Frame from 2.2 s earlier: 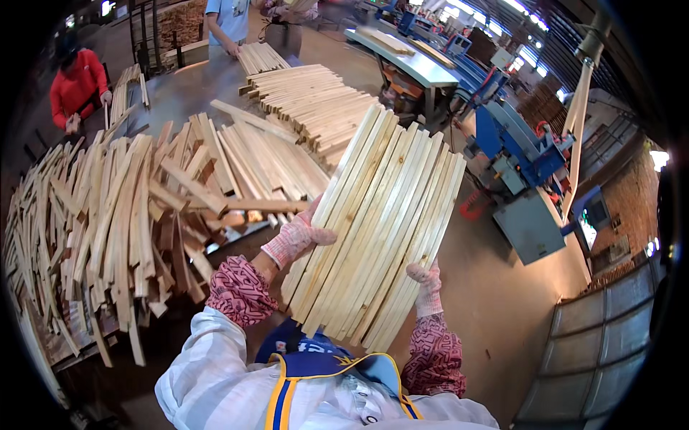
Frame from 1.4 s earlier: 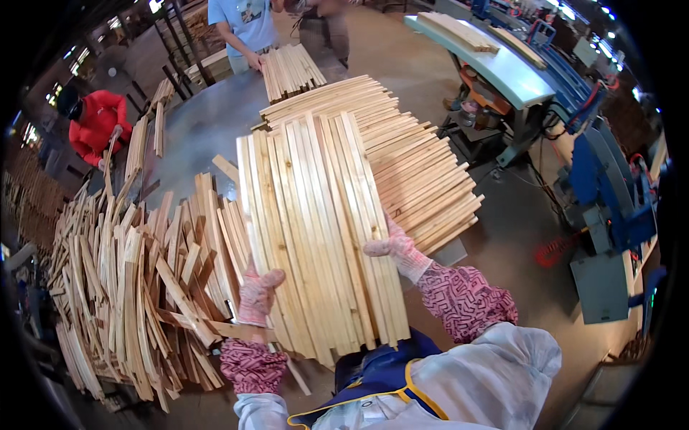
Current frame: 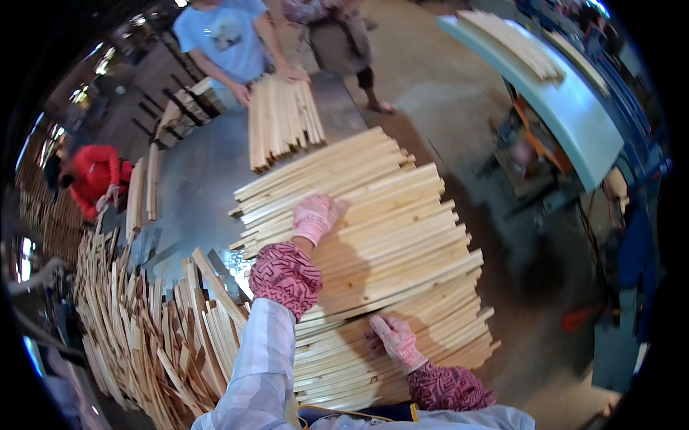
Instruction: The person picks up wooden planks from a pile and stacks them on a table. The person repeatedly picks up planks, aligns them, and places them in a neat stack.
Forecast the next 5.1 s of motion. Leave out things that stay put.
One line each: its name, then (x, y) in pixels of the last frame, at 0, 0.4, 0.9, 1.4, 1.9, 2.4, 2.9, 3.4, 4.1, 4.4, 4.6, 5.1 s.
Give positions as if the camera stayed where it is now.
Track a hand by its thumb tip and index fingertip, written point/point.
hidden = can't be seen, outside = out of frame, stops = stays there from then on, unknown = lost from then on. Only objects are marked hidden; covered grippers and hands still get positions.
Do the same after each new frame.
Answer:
wide bundle of pale planks: (366, 245) (337, 250) (327, 244) (331, 255) stops
left hand: (347, 202)/(328, 207) (322, 227)/(311, 205) (339, 282)/(318, 256) (348, 378)/(351, 364) outside/(333, 424) outside outside/(313, 428) outside outside outside outside outside
right hand: (372, 320)/(367, 324) (365, 314)/(361, 314) (355, 263)/(367, 229) (353, 376)/(356, 368) (351, 429)/(352, 425) outside outside outside outside outside outside outside

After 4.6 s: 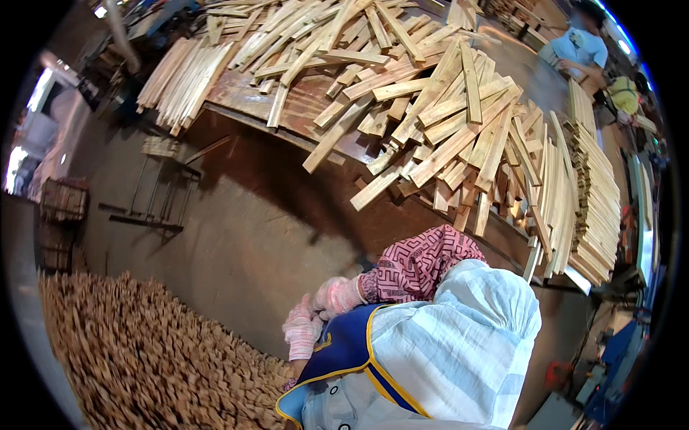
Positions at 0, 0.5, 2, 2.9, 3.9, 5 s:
narrow bundle of pale planks: (199, 84) (199, 84) (199, 84) (199, 84) (217, 84) (227, 90)
thin wooden slat: hidden hidden (199, 93) (188, 132) hidden hidden
left hand: (317, 315)/(307, 297) (242, 231)/(242, 213) (153, 134)/(160, 131) (178, 125)/(181, 126) (187, 95)/(183, 94) (196, 128)/(202, 132)
right hand: (324, 319)/(317, 315) (240, 234)/(247, 228) (190, 134)/(198, 123) (203, 135)/(203, 135) (220, 100)/(237, 98) (225, 97)/(239, 89)

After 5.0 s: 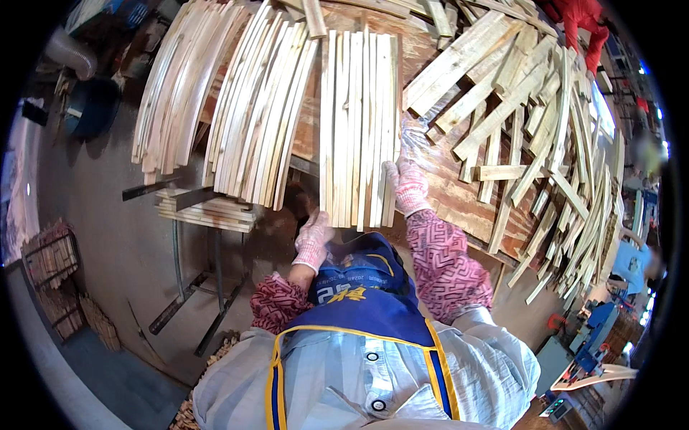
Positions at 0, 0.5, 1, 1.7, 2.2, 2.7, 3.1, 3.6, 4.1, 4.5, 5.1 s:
narrow bundle of pale planks: (361, 129) (360, 131) (343, 131) (261, 107) (256, 101) (244, 102) stops
pale wooden plank: (313, 15) (313, 15) (313, 15) (313, 15) outside (354, 83) (333, 85) (261, 98) (208, 114) (326, 109) (361, 120)
pale wooden plank: hidden hidden hidden (310, 8) (325, 1) (319, 104) (292, 99) (297, 90) (288, 108) (298, 96) (298, 96)
long pale plank: (450, 59) (450, 59) (450, 59) (450, 59) (450, 59) (450, 59) (450, 59) (450, 59) (450, 59) (436, 91) (380, 99)
long pale plank: (463, 67) (463, 67) (463, 67) (463, 67) (463, 67) (463, 67) (463, 67) (463, 67) (463, 67) (449, 101) (407, 102)
left hand: (321, 211)/(323, 208) (336, 156)/(306, 130) (299, 184)/(275, 140) (230, 121)/(226, 110) (216, 109)/(204, 94) (365, 121)/(365, 114) (319, 133)/(312, 108) (268, 143)/(269, 129) (211, 152)/(209, 140) (321, 159)/(322, 147) (372, 166)/(357, 132)
right hand: (386, 164)/(404, 147) (378, 168)/(403, 147) (338, 211)/(372, 172) (300, 99)/(309, 99) (348, 39)/(357, 29) (419, 84)/(448, 79) (410, 114)/(435, 90) (278, 105)/(307, 96) (288, 104)/(300, 101) (407, 144)/(418, 139) (400, 125)/(408, 110)

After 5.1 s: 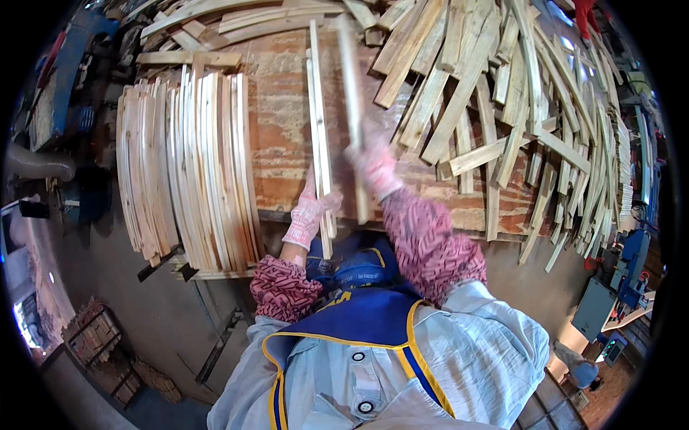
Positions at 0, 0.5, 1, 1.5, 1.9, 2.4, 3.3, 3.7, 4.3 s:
pale wooden plank: (317, 150) (318, 141) (279, 162) (248, 158) (249, 158) (249, 158) (249, 158) hidden hidden
long pale plank: (322, 129) (322, 119) (318, 124) (318, 124) (322, 109) (321, 95) (311, 98) (306, 106) (306, 106)
long pale plank: (353, 118) (329, 134) (327, 134) (327, 134) (329, 114) (328, 104) (320, 104) (316, 109) (316, 109)
reddish wooden plank: hidden hidden hidden hidden (426, 39) (399, 84) (331, 88) (328, 100) (328, 100)
reddish wooden plank: hidden hidden hidden hidden hidden hidden (455, 50) (328, 48) (335, 57)
left hand: (338, 196)/(316, 164) (326, 192)/(308, 176) (285, 195)/(278, 182) (273, 198)/(253, 181) (346, 139)/(328, 117) (386, 135)/(387, 124) (356, 155)/(339, 126) (365, 124)/(361, 122) (368, 127)/(358, 115)
right hand: (353, 146)/(358, 125) (396, 23)/(409, 23) (375, 73)/(379, 53) (377, 23)/(405, 4) (426, 48)/(427, 43) (450, 63)/(470, 58) (424, 126)/(438, 115) (382, 140)/(378, 126) (421, 21)/(426, 20)

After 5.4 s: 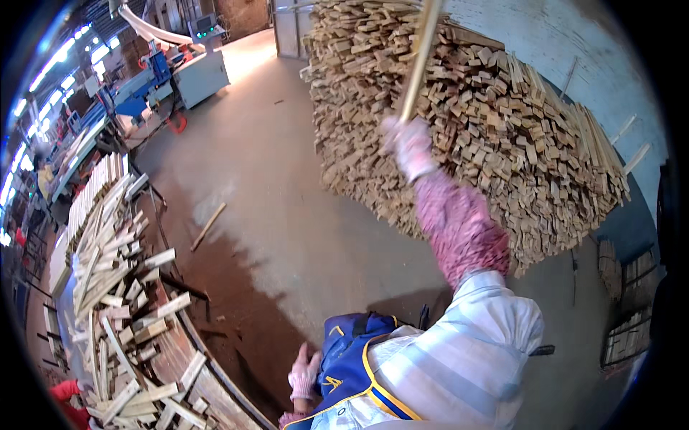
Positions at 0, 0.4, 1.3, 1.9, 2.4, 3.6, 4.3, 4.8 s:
pinkish pale plank: hidden hidden outside (166, 429) outside outside outside outside
greyish pale plank: hidden hidden (161, 426) (153, 425) outside outside outside outside
left hand: (321, 355)/(305, 344) (315, 316)/(300, 312) outside outside outside outside outside outside
right hand: (383, 123)/(388, 124) (350, 167)/(353, 161) outside (202, 427)/(173, 410) outside outside/(272, 429) outside outside

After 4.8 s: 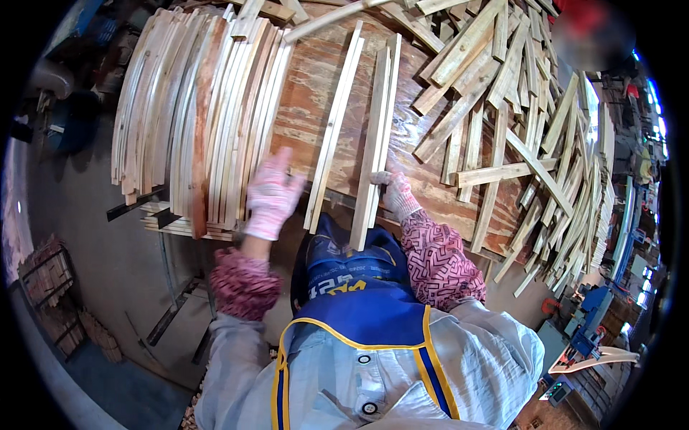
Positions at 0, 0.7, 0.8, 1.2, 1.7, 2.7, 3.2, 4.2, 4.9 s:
long pale plank: (333, 124) (333, 124) (333, 124) (333, 124) (333, 124) (345, 110) (347, 102) stops
long pale plank: (338, 132) (338, 132) (338, 132) (338, 132) (338, 132) (355, 112) (373, 86) (373, 86) (377, 95)
pinkish pale plank: (371, 145) (362, 148) (355, 145) (167, 302) (191, 244) hidden hidden hidden hidden
greyish pale plank: (385, 129) (394, 134) (378, 131) (368, 137) (405, 141) (359, 118) (370, 100) (370, 100) (373, 105)
pale knotty plank: (328, 18) (328, 18) (328, 18) (328, 18) (328, 18) (328, 18) outside (330, 111) (332, 92)
long wooden plank: hidden hidden hidden hidden hidden outside outside (371, 96) (386, 88)
yellowish knotty plank: hidden (489, 58) (489, 58) (489, 58) (489, 58) (489, 58) (489, 58) (489, 58) (486, 83)
left hand: (295, 176)/(279, 147) (355, 205)/(357, 193) (341, 215)/(342, 200) (220, 291)/(218, 291) (234, 244)/(221, 237) (350, 200)/(328, 166) (337, 106)/(313, 80) (264, 27)/(250, 12) (356, 144)/(337, 111)
right hand: (369, 176)/(368, 163) (380, 176)/(380, 180) (357, 181)/(367, 179) (344, 169)/(348, 169) (384, 166)/(387, 165) (374, 29)/(379, 38) (361, 44)/(368, 31) (361, 143)/(368, 142) (485, 68)/(491, 68)

